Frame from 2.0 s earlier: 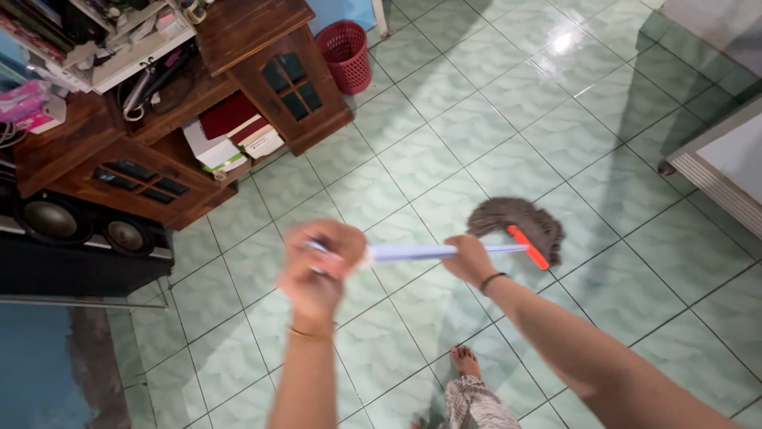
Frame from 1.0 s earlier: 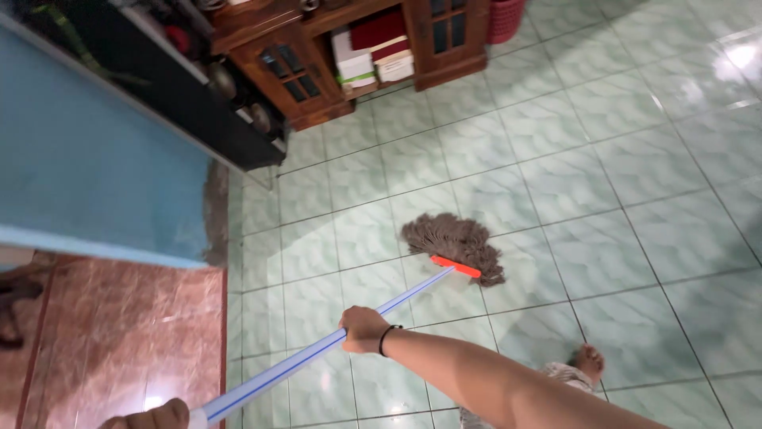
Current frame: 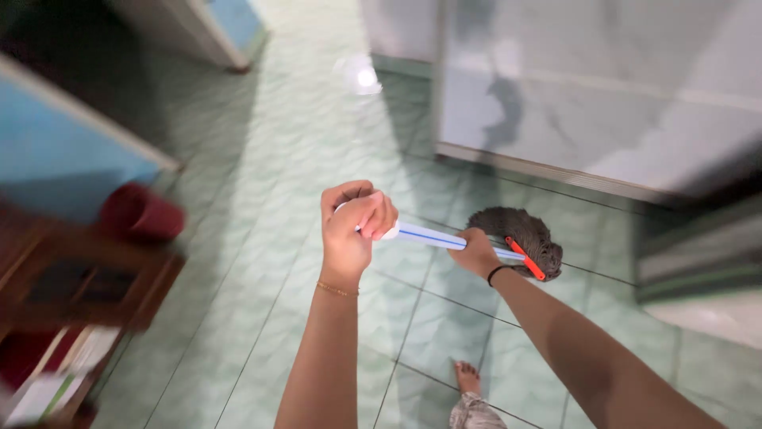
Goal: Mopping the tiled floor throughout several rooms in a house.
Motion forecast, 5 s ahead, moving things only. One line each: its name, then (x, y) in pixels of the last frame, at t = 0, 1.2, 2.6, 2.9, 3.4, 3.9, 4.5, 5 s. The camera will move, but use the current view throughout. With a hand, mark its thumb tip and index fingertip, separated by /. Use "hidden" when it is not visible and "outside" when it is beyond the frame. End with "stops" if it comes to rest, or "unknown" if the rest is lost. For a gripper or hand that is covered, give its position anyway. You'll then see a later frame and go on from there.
string mop with blue handle and orange clamp: (498, 253) (378, 214) (332, 283) (374, 303) outside outside outside outside
left hand: (373, 201)/(355, 226) (216, 227)/(203, 241) (116, 275)/(92, 303) (131, 249)/(116, 271) (657, 424)/(633, 417) (480, 417)/(489, 414) outside outside
right hand: (449, 248)/(454, 252) (347, 230)/(348, 226) (289, 281)/(294, 279) (326, 283)/(326, 281) (606, 391)/(605, 383) (534, 377)/(536, 366) outside outside

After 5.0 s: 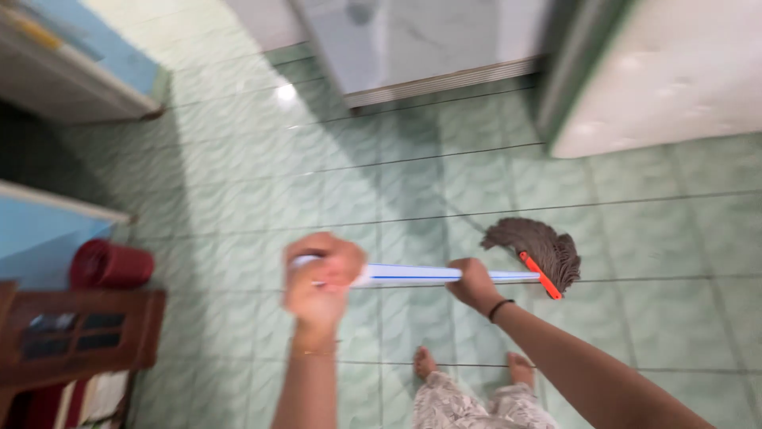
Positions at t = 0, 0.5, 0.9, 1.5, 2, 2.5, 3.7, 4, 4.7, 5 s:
string mop with blue handle and orange clamp: (495, 276) (630, 282) (366, 351) (260, 423) outside outside outside outside outside outside
left hand: (326, 268)/(322, 284) (544, 280)/(537, 287) outside outside outside outside outside outside outside outside
right hand: (448, 277)/(450, 278) (559, 275)/(561, 277) (350, 350)/(350, 346) (243, 418)/(247, 415) (504, 395)/(506, 396) (544, 400)/(549, 393) outside outside outside outside

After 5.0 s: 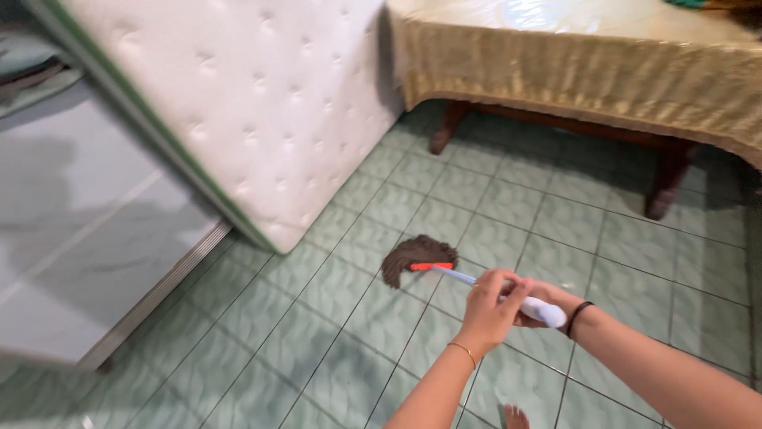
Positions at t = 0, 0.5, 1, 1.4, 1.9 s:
string mop with blue handle and orange clamp: (467, 279) (483, 231) (463, 188) (433, 176) (409, 176)
left hand: (524, 282)/(514, 285) (530, 219)/(500, 237) (472, 163)/(447, 174) (411, 72)/(423, 77) (314, 48)/(344, 27)
right hand: (502, 283)/(496, 292) (505, 239)/(503, 248) (461, 177)/(464, 194) (433, 164)/(449, 182) (399, 131)/(401, 142)

